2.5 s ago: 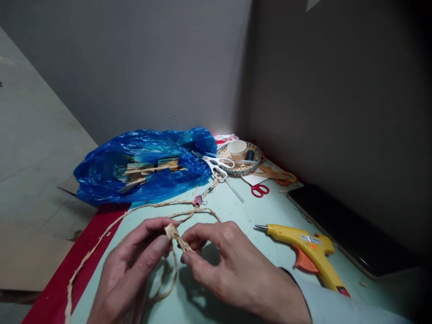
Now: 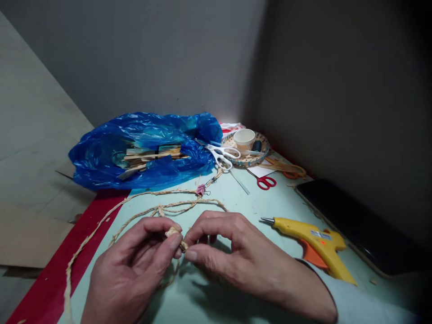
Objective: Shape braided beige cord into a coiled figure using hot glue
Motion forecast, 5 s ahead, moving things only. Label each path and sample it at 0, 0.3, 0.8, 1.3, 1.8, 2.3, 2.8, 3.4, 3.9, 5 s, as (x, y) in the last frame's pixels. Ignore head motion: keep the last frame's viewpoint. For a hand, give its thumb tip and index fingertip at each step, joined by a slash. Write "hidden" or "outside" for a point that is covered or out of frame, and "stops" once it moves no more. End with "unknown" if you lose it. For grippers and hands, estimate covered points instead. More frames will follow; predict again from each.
braided beige cord: (181, 242) (184, 244) (185, 235) (181, 237) (183, 242) (179, 250) (171, 242) (188, 210) (177, 230) (177, 231)
left hand: (178, 230)/(174, 234) (184, 230)/(176, 234) (187, 226)/(185, 226) (190, 232)/(183, 246) (182, 222)/(179, 234) (173, 217)/(173, 230) (168, 214)/(164, 225) (146, 214)/(159, 199) (188, 232)/(187, 222) (187, 226)/(184, 230)
right hand: (182, 253)/(182, 260) (187, 258)/(190, 263) (191, 247)/(193, 258) (184, 251)/(184, 254) (184, 244)/(186, 218) (206, 209)/(228, 238) (185, 257)/(181, 264) (200, 220)/(203, 246) (193, 252)/(179, 246) (195, 252)/(190, 261)

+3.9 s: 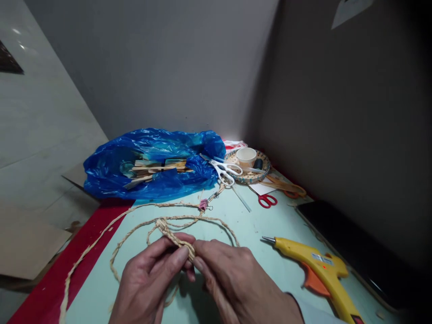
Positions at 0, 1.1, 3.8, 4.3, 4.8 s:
braided beige cord: (182, 245) (182, 245) (203, 260) (205, 259) (207, 264)
right hand: (196, 268)/(182, 261) (198, 268)/(193, 278) (215, 240)/(211, 248) (220, 252)/(217, 252) (218, 260)/(208, 244)

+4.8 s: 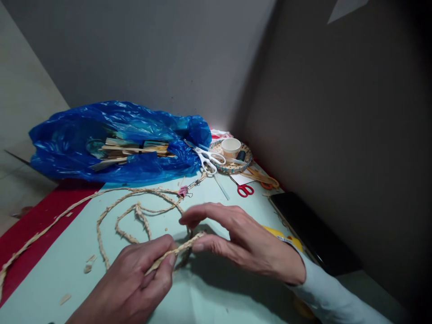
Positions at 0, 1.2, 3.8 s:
braided beige cord: (180, 248) (175, 236) (150, 225)
yellow hot glue gun: (285, 239) (285, 239) (237, 215)
right hand: (191, 245)/(183, 229) (188, 238)/(190, 199) (207, 246)/(203, 231)

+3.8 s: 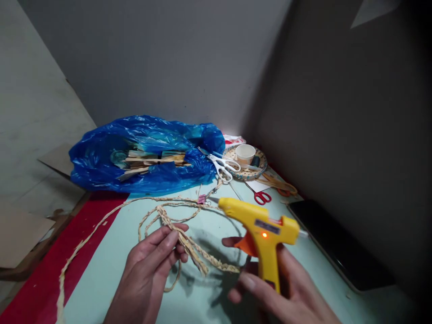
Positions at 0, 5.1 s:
left hand: (182, 231)/(178, 229) (181, 222)/(184, 219)

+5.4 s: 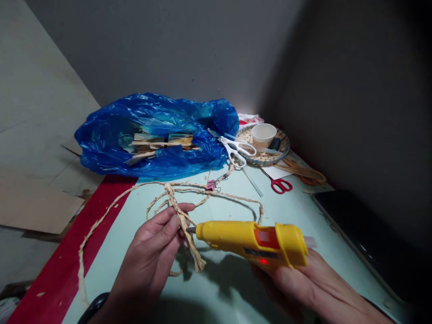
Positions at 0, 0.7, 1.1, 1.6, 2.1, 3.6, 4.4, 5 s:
braided beige cord: (184, 224) (182, 222) (183, 221) (180, 219) (179, 219) (170, 211) (170, 210) (182, 219)
left hand: (186, 211)/(189, 206) (183, 208)/(187, 201) (185, 210)/(187, 201) (179, 207)/(185, 198) (179, 206)/(184, 196) (171, 198)/(176, 191) (168, 197)/(175, 189) (183, 205)/(188, 199)

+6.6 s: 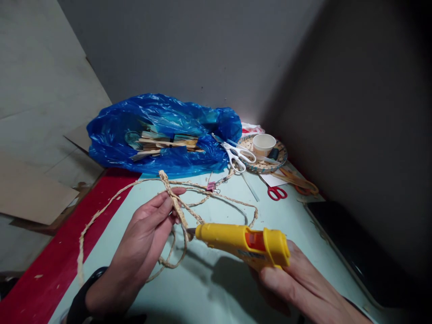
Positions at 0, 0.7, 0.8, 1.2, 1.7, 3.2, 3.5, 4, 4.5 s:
braided beige cord: (175, 204) (169, 200) (170, 200) (178, 203) (178, 208) (189, 219) (188, 219) (189, 217) (185, 215)
yellow hot glue gun: (245, 243) (244, 231) (272, 221) (336, 242) (308, 242) (302, 246) stops
left hand: (177, 196)/(182, 188) (173, 191)/(175, 182) (173, 192)/(176, 184) (176, 196)/(176, 192) (181, 203)/(180, 195) (194, 209)/(187, 203) (192, 207)/(183, 204) (192, 206)/(183, 203) (189, 205)/(179, 200)
right hand: (256, 294)/(239, 272) (256, 243)/(250, 272) (280, 224)/(261, 256) (342, 243)/(329, 244) (326, 256)/(307, 271) (217, 250)/(202, 231) (211, 263)/(198, 240) (196, 248)/(200, 242) (203, 240)/(201, 239)

